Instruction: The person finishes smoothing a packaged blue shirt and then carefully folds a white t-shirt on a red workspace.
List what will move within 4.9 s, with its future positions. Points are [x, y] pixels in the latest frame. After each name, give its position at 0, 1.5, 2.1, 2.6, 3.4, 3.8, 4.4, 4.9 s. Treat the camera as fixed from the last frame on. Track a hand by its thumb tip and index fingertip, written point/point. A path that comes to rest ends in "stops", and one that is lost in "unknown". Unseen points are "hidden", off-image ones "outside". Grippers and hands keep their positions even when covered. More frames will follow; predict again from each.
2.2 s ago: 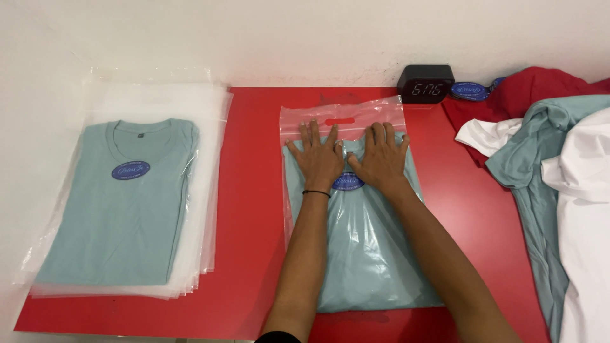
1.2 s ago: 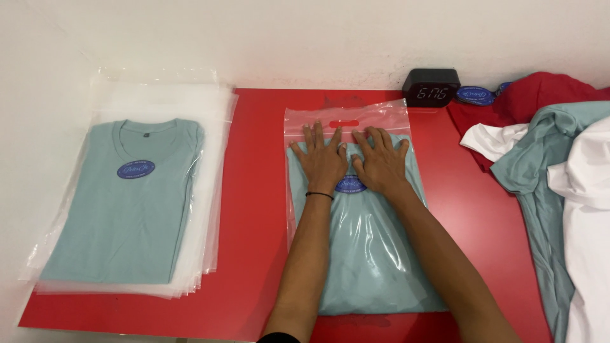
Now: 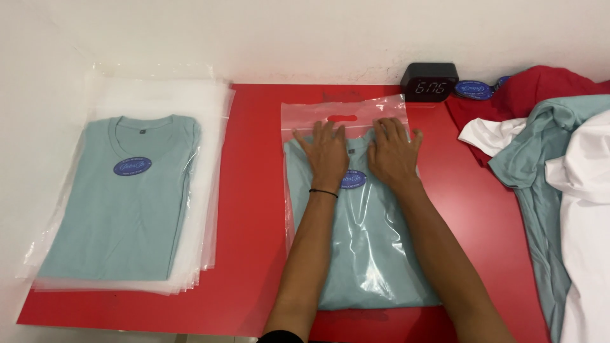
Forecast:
blue t-shirt in clear plastic bag: [360, 212] [357, 209] [356, 208] [357, 208] [358, 208] [358, 209] [341, 204] [241, 196]
left hand: [340, 140]/[342, 129] [304, 146]/[304, 132] [286, 146]/[286, 134] [285, 143]/[284, 134] [290, 149]/[283, 132] [288, 170]/[274, 174] [281, 194]/[272, 190] [165, 179]/[161, 181]
right hand: [373, 143]/[374, 122] [382, 138]/[379, 127] [399, 137]/[398, 126] [399, 139]/[403, 126] [396, 138]/[408, 125] [422, 163]/[437, 163] [400, 188]/[410, 184] [303, 185]/[296, 173]

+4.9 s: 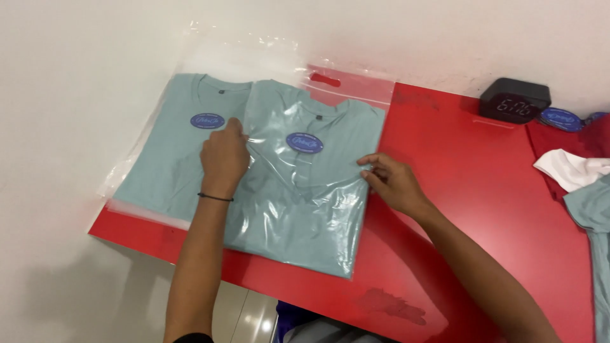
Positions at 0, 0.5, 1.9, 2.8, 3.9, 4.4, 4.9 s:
blue t-shirt in clear plastic bag: [303, 171] [208, 148] [199, 140] [305, 136] stops
left hand: [242, 138]/[237, 139] [138, 110]/[131, 107] [226, 127]/[197, 111] [389, 125]/[391, 115] [504, 167]/[514, 163] [545, 188]/[560, 185] [570, 196]/[570, 198]
right hand: [366, 174]/[362, 162] [268, 175]/[263, 137] [283, 165]/[285, 149] [484, 220]/[497, 196] [588, 224]/[602, 205] [559, 227]/[565, 211] [489, 253]/[492, 249]

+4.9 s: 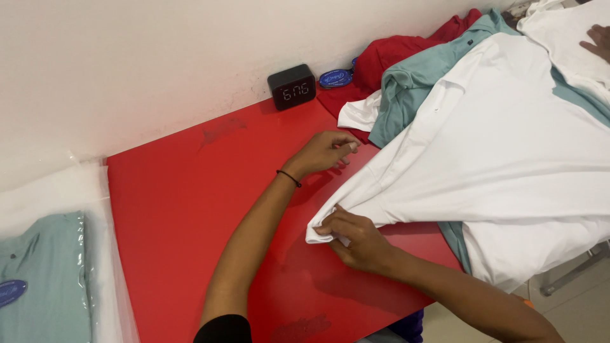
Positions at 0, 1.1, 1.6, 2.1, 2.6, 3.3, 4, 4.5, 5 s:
white t-shirt: [510, 157] [500, 172] [425, 171] [327, 208] [289, 238] [295, 241] [251, 253] [156, 186] [127, 169]
left hand: [354, 145]/[360, 143] [376, 162]/[369, 164] [280, 143]/[277, 146] [118, 172]/[105, 186] [135, 179]/[124, 165] [217, 186]/[185, 159] [26, 243]/[25, 250] outside outside
right hand: [324, 236]/[321, 233] [330, 284]/[319, 266] [417, 170]/[423, 149] [415, 185]/[418, 160] [384, 200]/[388, 186] [390, 213]/[389, 194] [414, 197]/[412, 193] [353, 50]/[338, 38] [412, 96]/[392, 97]

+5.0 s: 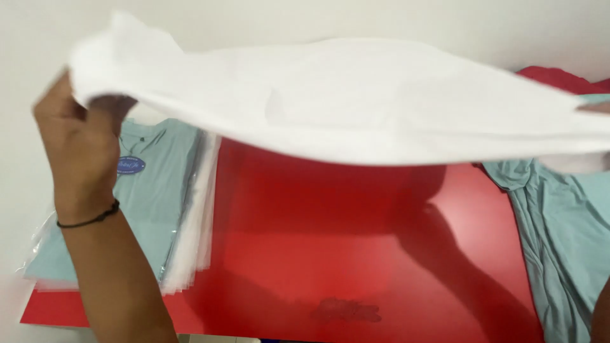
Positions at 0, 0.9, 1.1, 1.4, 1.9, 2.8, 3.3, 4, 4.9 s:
white t-shirt: [334, 105] [348, 163] [343, 164] [341, 163] stops
left hand: [115, 79]/[125, 75] [211, 209]/[202, 214] [184, 197]/[191, 195] [164, 197]/[171, 188] [195, 186]/[198, 200] [203, 191]/[190, 191] [206, 173]/[200, 176] [194, 183]/[201, 168] [193, 174]/[193, 172]
right hand: [579, 140]/[552, 133] [518, 261]/[519, 239] [533, 255]/[532, 243] [555, 225]/[555, 223] [493, 190]/[495, 194] [494, 190]/[511, 174] [480, 182]/[499, 164] [260, 166]/[266, 162] [277, 157]/[283, 134]

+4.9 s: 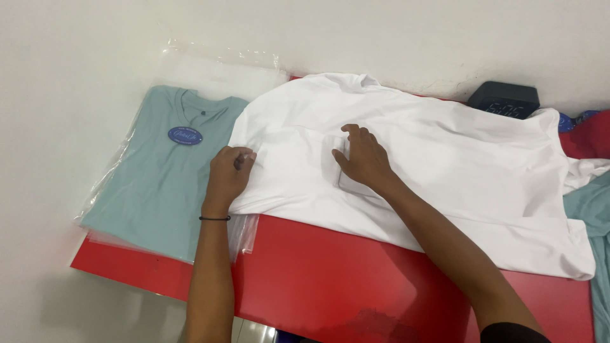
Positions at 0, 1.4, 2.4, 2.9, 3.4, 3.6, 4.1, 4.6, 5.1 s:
left hand: [252, 154]/[250, 152] [234, 188]/[224, 195] [231, 167]/[230, 179] [228, 165]/[228, 172] [232, 169]/[228, 174] [230, 166]/[226, 173] [233, 171]/[227, 175] stops
right hand: [338, 153]/[347, 130] [314, 136]/[315, 117] [566, 253]/[562, 244] [594, 219]/[581, 218] [559, 242]/[561, 253] outside/[603, 238] [579, 227]/[586, 250] [567, 220]/[578, 204] [477, 206]/[475, 197]

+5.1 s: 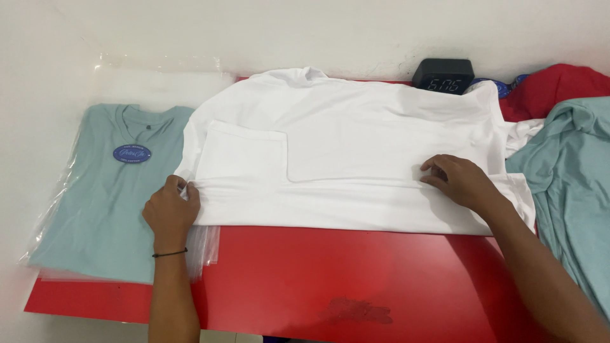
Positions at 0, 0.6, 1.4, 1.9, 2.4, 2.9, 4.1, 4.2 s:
left hand: [187, 188]/[182, 190] [188, 185]/[182, 189] [187, 181]/[173, 197] [186, 185]/[169, 199] [266, 183]/[254, 159] stops
right hand: [428, 180]/[426, 171] [454, 167]/[454, 171] [462, 213]/[471, 180] [484, 207]/[507, 179] [422, 213]/[430, 182] [491, 155]/[504, 158] [507, 192]/[500, 183] [511, 189]/[501, 181]

